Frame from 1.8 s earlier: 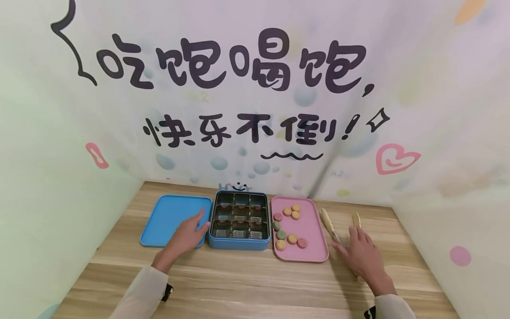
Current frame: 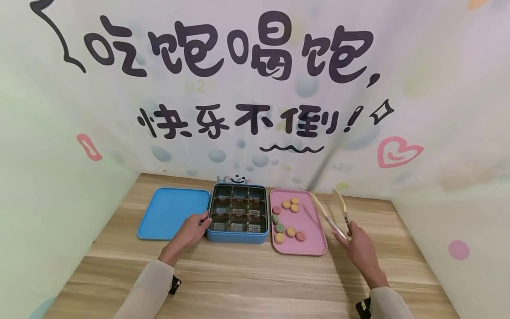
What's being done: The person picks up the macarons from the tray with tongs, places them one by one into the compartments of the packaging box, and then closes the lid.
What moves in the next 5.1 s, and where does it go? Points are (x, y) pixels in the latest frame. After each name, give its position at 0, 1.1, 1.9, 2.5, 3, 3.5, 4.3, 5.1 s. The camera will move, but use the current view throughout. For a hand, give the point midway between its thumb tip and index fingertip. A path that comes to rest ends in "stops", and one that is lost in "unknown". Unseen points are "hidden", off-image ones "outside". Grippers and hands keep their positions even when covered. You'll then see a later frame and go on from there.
cream-tipped metal tongs: (336, 218) (311, 222) (291, 211) (282, 209) (283, 207) (303, 210) (310, 216) (299, 209)
yellow macaron: (294, 208) (293, 208) (270, 194) (260, 193) (257, 200) stops
yellow macaron: (295, 201) (295, 201) (295, 201) (295, 201) (295, 201) (295, 201) (294, 201) (283, 192)
right hand: (338, 233) (321, 237) (300, 227) (291, 225) (293, 223) (310, 223) (319, 232) (308, 223)

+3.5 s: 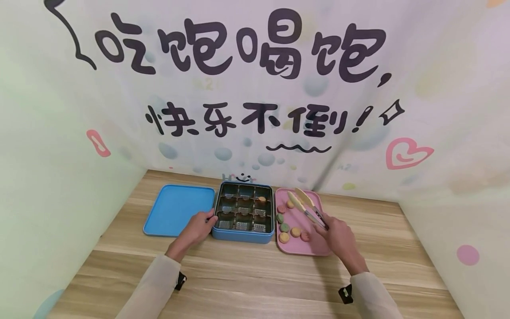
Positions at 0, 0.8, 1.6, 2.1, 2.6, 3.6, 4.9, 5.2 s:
cream-tipped metal tongs: (309, 210) (316, 217) (305, 209) (292, 205) (275, 205) (266, 206) (307, 214) (308, 218)
yellow macaron: (300, 201) (300, 201) (289, 191) (272, 187) (257, 189) (245, 197) stops
right hand: (315, 223) (324, 233) (313, 223) (300, 222) (282, 217) (274, 219) (314, 225) (316, 232)

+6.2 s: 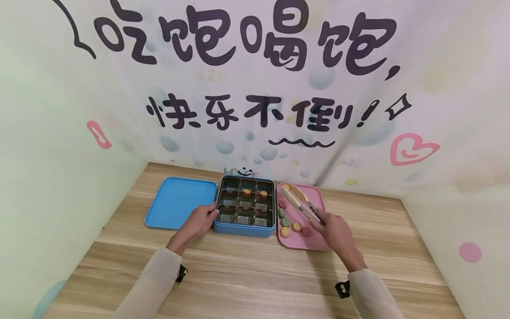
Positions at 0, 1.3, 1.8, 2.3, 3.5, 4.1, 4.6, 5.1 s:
cream-tipped metal tongs: (304, 205) (262, 196) (252, 195) (251, 195) (301, 205) (305, 218) (304, 218) (303, 213)
yellow macaron: (285, 188) (245, 181) (233, 181) (230, 189) stops
right hand: (312, 223) (272, 212) (261, 204) (259, 203) (310, 224) (316, 230) (314, 231) (314, 223)

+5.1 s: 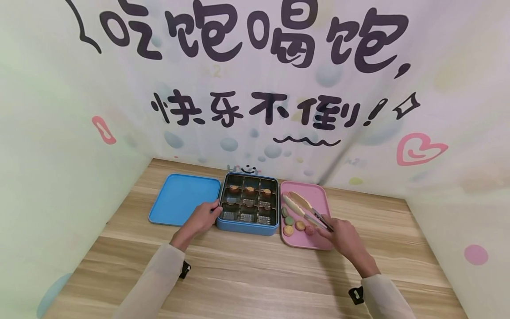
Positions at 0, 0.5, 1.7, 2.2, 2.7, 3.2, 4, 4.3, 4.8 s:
cream-tipped metal tongs: (307, 212) (305, 209) (297, 211) (307, 215) (308, 223) (309, 221) (297, 207) (283, 204) (271, 206)
pink macaron: (285, 196) (283, 192) (265, 205) stops
green macaron: (284, 212) (284, 212) (284, 212) (284, 212) (284, 212) (287, 207) (274, 190) (262, 190) (249, 193)
right hand: (317, 222) (314, 224) (307, 228) (318, 223) (317, 233) (318, 228) (305, 218) (292, 220) (280, 217)

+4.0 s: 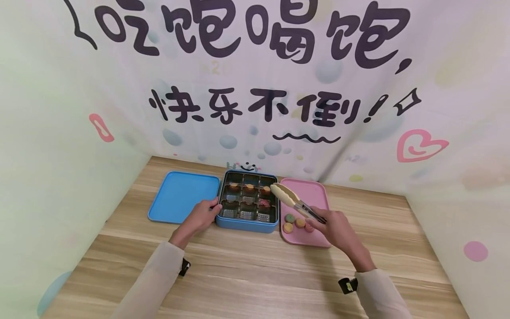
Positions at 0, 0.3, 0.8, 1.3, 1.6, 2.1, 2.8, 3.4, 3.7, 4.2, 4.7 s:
cream-tipped metal tongs: (296, 204) (283, 202) (271, 203) (270, 203) (271, 203) (287, 204) (314, 220) (317, 225) (316, 223) (314, 217) (306, 208)
green macaron: (274, 188) (261, 187) (249, 191) (248, 192) (248, 200) stops
green macaron: (289, 218) (289, 218) (289, 218) (289, 218) (289, 218) (289, 218) (289, 218) (289, 216) (290, 213) (290, 204) (281, 191)
right hand: (305, 215) (292, 218) (280, 214) (278, 215) (281, 215) (296, 216) (325, 228) (332, 231) (329, 229) (327, 224) (317, 219)

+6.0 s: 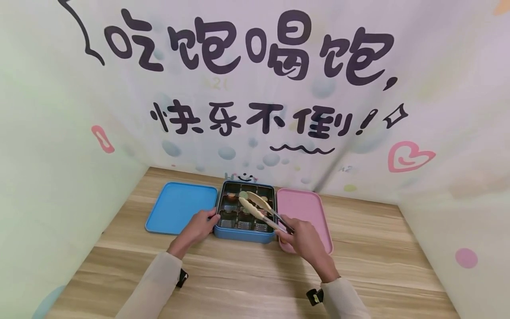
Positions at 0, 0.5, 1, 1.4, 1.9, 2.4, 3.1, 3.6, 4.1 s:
cream-tipped metal tongs: (265, 213) (256, 214) (254, 216) (258, 214) (279, 215) (298, 224) (317, 245) (316, 246) (313, 237)
green macaron: (243, 196) (234, 198) (227, 207) stops
yellow macaron: (285, 237) (285, 237) (285, 237) (285, 237) (285, 237) (285, 237) (285, 237) (286, 237) (285, 224)
right hand: (276, 224) (267, 224) (264, 226) (268, 224) (288, 226) (307, 233) (330, 251) (328, 253) (326, 246)

